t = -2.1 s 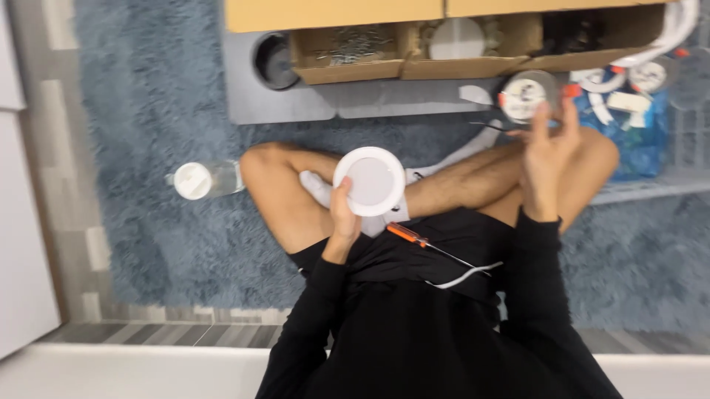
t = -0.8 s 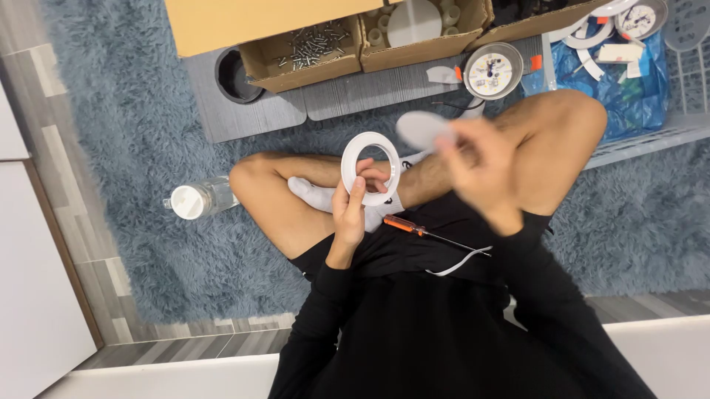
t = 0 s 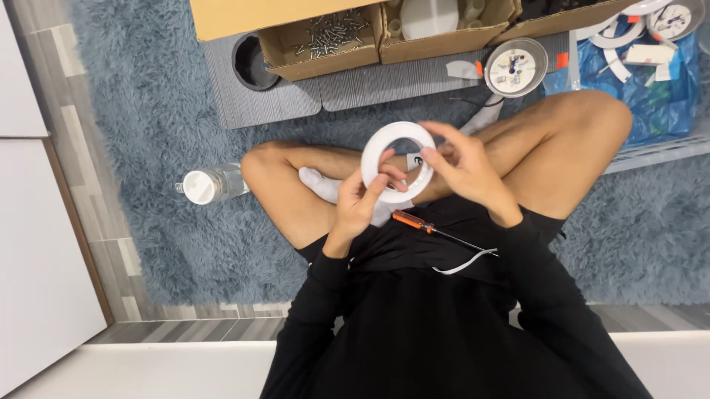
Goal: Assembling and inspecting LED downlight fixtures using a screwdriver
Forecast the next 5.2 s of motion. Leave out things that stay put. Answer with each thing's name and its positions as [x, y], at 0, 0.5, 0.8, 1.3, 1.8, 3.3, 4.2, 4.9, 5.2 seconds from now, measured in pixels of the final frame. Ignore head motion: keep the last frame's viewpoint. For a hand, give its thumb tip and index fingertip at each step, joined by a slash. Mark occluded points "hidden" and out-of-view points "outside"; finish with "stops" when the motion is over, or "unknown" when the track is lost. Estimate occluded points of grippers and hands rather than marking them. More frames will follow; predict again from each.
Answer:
white plastic trim ring: [398, 162] [413, 162] [409, 157] [414, 173] [416, 171] [413, 161] outside outside hidden
orange-handled screwdriver: [428, 227] [428, 227] [428, 227] [428, 227] [428, 227] [428, 227] [421, 224] [418, 226] [448, 219]
left hand: [383, 176]/[390, 151] [363, 164]/[381, 141] [384, 174]/[373, 135] [388, 180]/[393, 180] [390, 182]/[386, 167] [388, 177]/[382, 165] outside [375, 24]/[370, 2] [485, 111]/[481, 77]
right hand: [424, 149]/[420, 125] [430, 168]/[433, 153] [441, 166]/[439, 138] [437, 167]/[438, 164] [446, 164]/[448, 152] [440, 164]/[445, 150] [423, 229]/[423, 211] [421, 234]/[421, 222] [447, 230]/[440, 210]

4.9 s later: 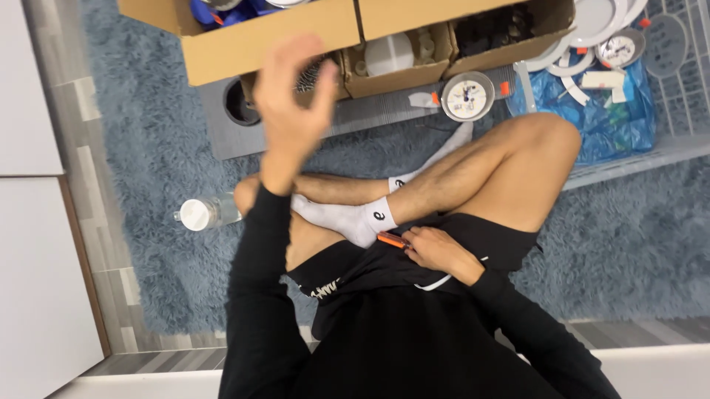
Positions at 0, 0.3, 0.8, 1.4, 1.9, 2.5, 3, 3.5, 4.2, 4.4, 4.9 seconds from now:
metal LED housing with orange clips: [467, 96] [467, 96] [466, 98] [390, 124] [372, 119] stops
orange-handled screwdriver: [404, 245] [427, 234] [541, 201] [487, 148] [386, 103] [369, 105] [344, 108] [349, 92] [348, 106] [346, 107] [340, 114]
left hand: [328, 65]/[321, 48] [440, 133]/[432, 103] [482, 124]/[441, 85] [407, 139]/[374, 112] [387, 137]/[357, 106] [386, 138]/[357, 108] stops
right hand: [407, 253]/[407, 242] [425, 246]/[419, 227] [531, 209]/[528, 208] [522, 149]/[604, 132] [438, 104]/[472, 76] [427, 105]/[452, 76] [396, 115]/[401, 89] [390, 90]/[414, 47] [403, 107]/[421, 61] [401, 109]/[419, 62] [396, 116]/[410, 74]

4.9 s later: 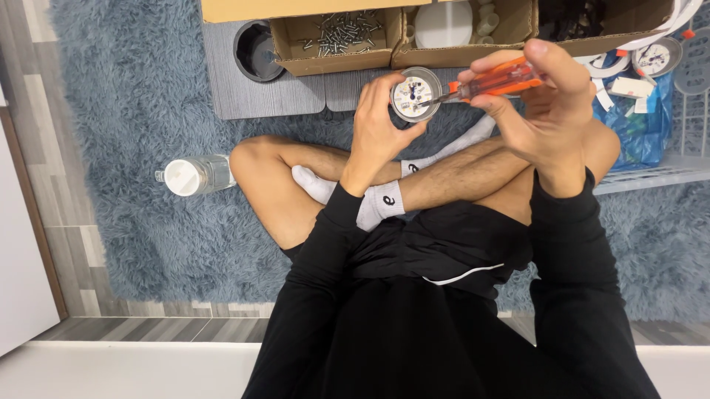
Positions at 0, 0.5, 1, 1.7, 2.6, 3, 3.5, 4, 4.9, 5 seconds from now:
metal LED housing with orange clips: [416, 95] [416, 95] [416, 95] [417, 95] [416, 95] [415, 95] [408, 120] [428, 160] [424, 171] [421, 165]
orange-handled screwdriver: [466, 91] [470, 86] [464, 92] [489, 72] [453, 73] [458, 71] [550, 136] [486, 162] [480, 181] [473, 185]
left hand: [422, 118]/[404, 81] [424, 118]/[404, 82] [422, 118]/[404, 81] [422, 120]/[405, 82] [420, 119]/[404, 83] [420, 121]/[403, 82] [423, 148]/[392, 98] [439, 193]/[422, 135] [397, 166]/[414, 143] [399, 168]/[410, 140]
right hand: [475, 97]/[531, 49] [479, 93]/[529, 46] [468, 100]/[512, 62] [495, 81]/[573, 33] [458, 80]/[496, 28] [450, 77]/[495, 27] [538, 126]/[571, 75] [466, 163]/[451, 154] [457, 196]/[449, 162] [445, 195]/[449, 155]

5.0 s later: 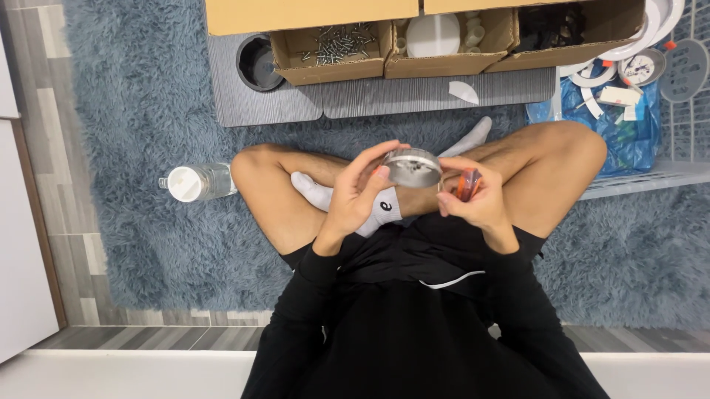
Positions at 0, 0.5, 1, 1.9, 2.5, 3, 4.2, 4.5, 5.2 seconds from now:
metal LED housing with orange clips: [413, 168] [395, 175] [382, 164] [374, 158] [373, 157] [373, 155] [363, 154] [369, 155] [372, 156]
orange-handled screwdriver: [465, 188] [446, 215] [469, 208] [494, 210] [490, 208] [477, 219] [494, 204] [501, 198] [488, 214]
left hand: [390, 170]/[401, 143] [382, 176]/[374, 140] [376, 165]/[366, 135] [372, 158]/[346, 127] [373, 160]/[350, 128] [373, 159]/[353, 130] [364, 164]/[338, 136] [371, 167]/[346, 139] [374, 165]/[346, 140]
right hand: [438, 198]/[441, 160] [417, 189]/[416, 185] [485, 204]/[466, 177] [512, 242]/[525, 211] [505, 240]/[518, 209] [477, 243]/[504, 225] [510, 217]/[540, 203] [521, 210]/[550, 197] [494, 235]/[522, 224]

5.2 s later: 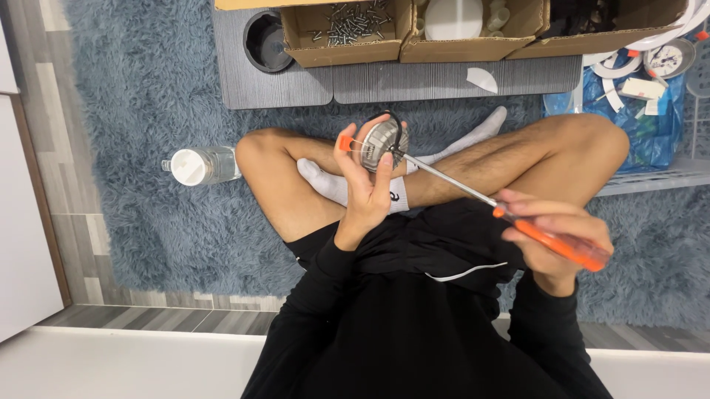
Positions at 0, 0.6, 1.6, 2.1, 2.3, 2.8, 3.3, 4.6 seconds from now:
metal LED housing with orange clips: [384, 146] [380, 147] [347, 106] [321, 22] outside outside outside outside
orange-handled screwdriver: [507, 213] [515, 197] [420, 215] [406, 217] [406, 219] [406, 218] [419, 230] [419, 230]
white plastic trim ring: hidden [673, 12] [673, 12] [673, 12] [673, 12] [673, 12] [673, 12] [527, 145]
frosted white diffuser disc: hidden hidden hidden [668, 12] [668, 12] [668, 12] [668, 12] [521, 146]
left hand: [387, 156]/[359, 128] [386, 160]/[360, 140] [340, 112]/[323, 71] unknown
right hand: [508, 233]/[540, 223] [516, 217]/[552, 197] [403, 223]/[404, 203] [392, 226]/[394, 213] [392, 226]/[393, 212] [401, 226]/[405, 213] [678, 57]/[672, 58] [524, 180]/[524, 191]

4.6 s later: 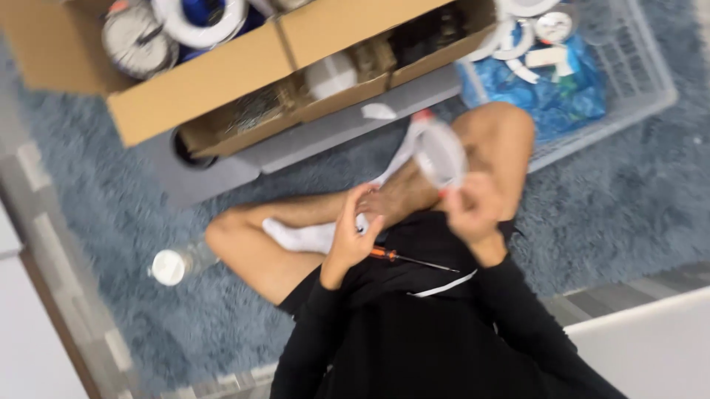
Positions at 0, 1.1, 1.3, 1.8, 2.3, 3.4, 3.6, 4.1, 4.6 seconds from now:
white plastic trim ring: [438, 155] [360, 226] [356, 225] [346, 214] [322, 212] [339, 210] [343, 210] [347, 206] [331, 213]
frosted white diffuser disc: [438, 155] hidden hidden [350, 212] [325, 211] [341, 210] [346, 210] [355, 211] [350, 152]
metal LED housing with orange clips: [447, 154] [362, 225] [361, 225] [368, 223] [396, 169] [412, 103] stops
left hand: [382, 215]/[368, 184] [371, 253]/[354, 189] [362, 242]/[354, 184] [326, 211]/[350, 178] [293, 214]/[316, 185] [325, 210]/[329, 196] [329, 208]/[335, 195] [344, 211]/[349, 212] [329, 216]/[333, 204]
right hand: [455, 183]/[459, 193] [376, 231]/[369, 196] [375, 231]/[371, 197] [377, 228]/[372, 195] [404, 195]/[414, 134] [418, 131]/[454, 108] [411, 144]/[444, 119] [378, 209]/[378, 197] [371, 162]/[374, 163]

